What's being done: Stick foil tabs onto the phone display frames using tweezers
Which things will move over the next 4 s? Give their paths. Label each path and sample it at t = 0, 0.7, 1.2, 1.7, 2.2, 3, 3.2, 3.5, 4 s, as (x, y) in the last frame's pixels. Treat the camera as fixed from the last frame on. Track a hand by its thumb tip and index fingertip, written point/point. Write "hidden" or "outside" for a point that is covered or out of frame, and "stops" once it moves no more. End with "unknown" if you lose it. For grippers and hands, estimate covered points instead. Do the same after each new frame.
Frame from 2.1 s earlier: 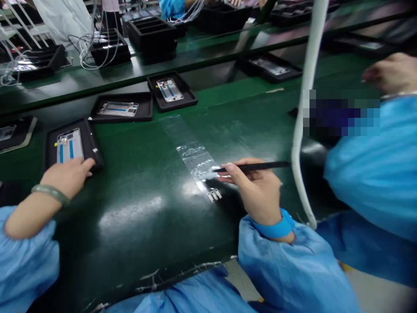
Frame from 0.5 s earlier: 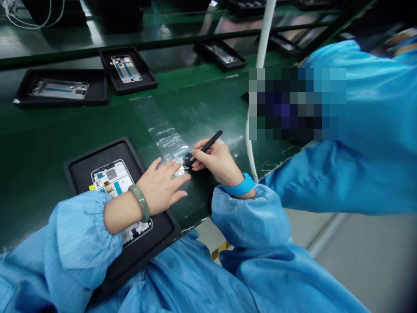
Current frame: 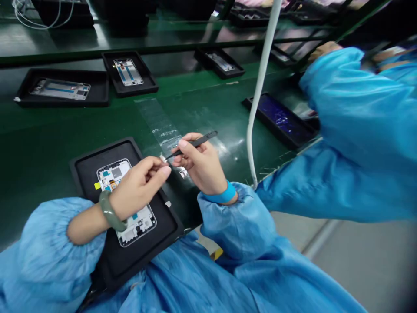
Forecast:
black tweezers: (192, 145) (130, 147) (122, 154) (122, 155) (121, 155) (118, 148) (118, 150) (117, 151) (116, 154)
small silver foil tab: (165, 161) (105, 166) (100, 174) (101, 174) (100, 174) hidden hidden hidden hidden
left hand: (169, 169)/(168, 170) (108, 193)/(102, 175) (106, 199)/(102, 185) (107, 199)/(102, 185) (105, 197)/(107, 179) (108, 196)/(108, 178) stops
right hand: (179, 140)/(182, 141) (111, 149)/(121, 149) (100, 163)/(110, 160) (100, 164)/(110, 161) (99, 164)/(110, 162) (97, 157)/(103, 151) (99, 159)/(103, 153) (99, 161)/(103, 156) (99, 163)/(102, 162)

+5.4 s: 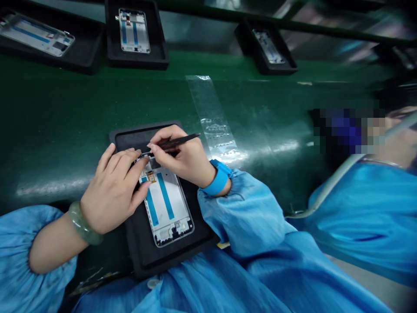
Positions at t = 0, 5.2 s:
black tweezers: (173, 143) (127, 59)
black tray with phone display frame: (135, 32) (91, 32)
right hand: (153, 147)/(152, 144) (128, 67)/(123, 60)

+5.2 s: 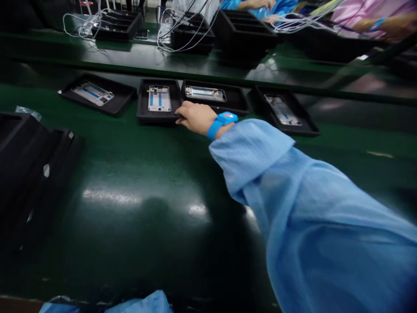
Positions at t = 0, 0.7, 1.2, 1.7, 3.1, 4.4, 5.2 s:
black tweezers: (179, 116) hidden hidden (230, 299) (230, 301) (231, 303) (231, 296)
black tray with phone display frame: (160, 100) (189, 219) (188, 227) (187, 225) (186, 222) (184, 220) (188, 218)
right hand: (178, 122)/(175, 116) (233, 289)/(219, 282) (222, 304)/(216, 293) (219, 309)/(215, 291) (213, 304)/(213, 289) (213, 301)/(212, 289) (215, 293)/(213, 283)

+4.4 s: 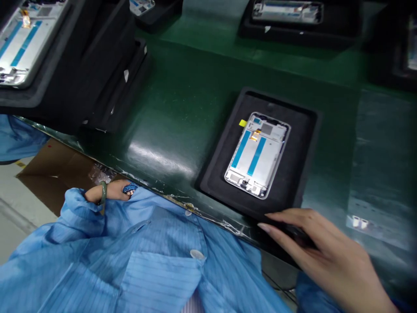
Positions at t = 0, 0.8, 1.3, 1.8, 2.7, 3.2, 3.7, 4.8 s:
black tweezers: (293, 233) (291, 231) outside outside outside outside (385, 104) (320, 116)
black tray with phone display frame: (259, 155) (260, 156) (257, 157) (264, 156) (274, 160) stops
small silver foil tab: hidden hidden hidden hidden outside outside (307, 109) (272, 120)
left hand: (135, 190)/(135, 188) (137, 180)/(137, 177) (155, 199)/(157, 196) (322, 232)/(335, 225) (390, 254)/(392, 242) (340, 164)/(302, 154) (238, 139)/(249, 119) (241, 143)/(247, 132)
right hand: (267, 226)/(268, 218) (267, 224)/(268, 217) outside/(408, 242) outside outside outside (370, 86)/(337, 104) (290, 109)/(292, 117)

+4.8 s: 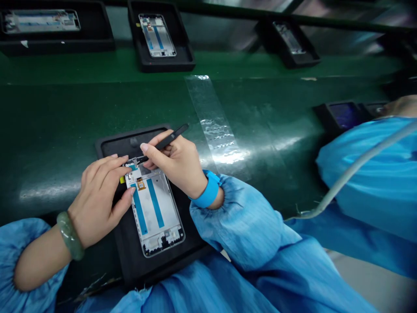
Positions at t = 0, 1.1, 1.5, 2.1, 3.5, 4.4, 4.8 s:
black tweezers: (164, 143) (177, 132) (163, 138) (157, 145) (157, 153) (146, 142) (161, 138)
left hand: (131, 188)/(131, 172) (131, 186)/(138, 168) (131, 185)/(137, 165) stops
right hand: (139, 148)/(150, 148) (148, 135)/(156, 135) (143, 143)/(148, 139) (141, 149)/(142, 148) (135, 158)/(137, 157) (128, 150)/(132, 150) (138, 145)/(144, 145)

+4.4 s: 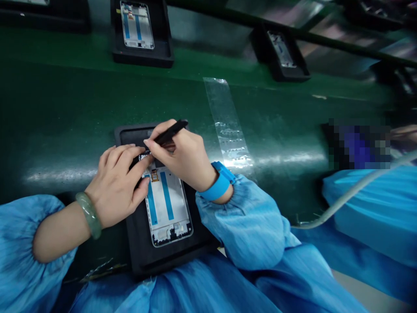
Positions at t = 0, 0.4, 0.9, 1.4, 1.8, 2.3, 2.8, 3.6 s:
black tweezers: (166, 136) (182, 133) (177, 138) (175, 119) (212, 67) (305, 98) (272, 179) (279, 171)
black tray with phone display frame: (166, 198) (166, 198) (166, 198) (163, 195) (153, 86) (182, 30) stops
black tray with phone display frame: (139, 26) (139, 26) (139, 26) (139, 26) outside (167, 137) (190, 210) (174, 204)
left hand: (146, 178)/(152, 158) (146, 178)/(151, 156) (146, 177)/(151, 158) (127, 83)/(120, 57) (101, 15)/(96, 20) (122, 195)/(138, 184) (215, 248)/(211, 222) (225, 194)/(226, 180)
right hand: (147, 142)/(151, 142) (157, 138)/(163, 139) (163, 136)/(162, 137) (171, 125)/(169, 119) (204, 78)/(206, 83) (325, 56)/(275, 103) (250, 171)/(251, 168) (257, 165)/(253, 154)

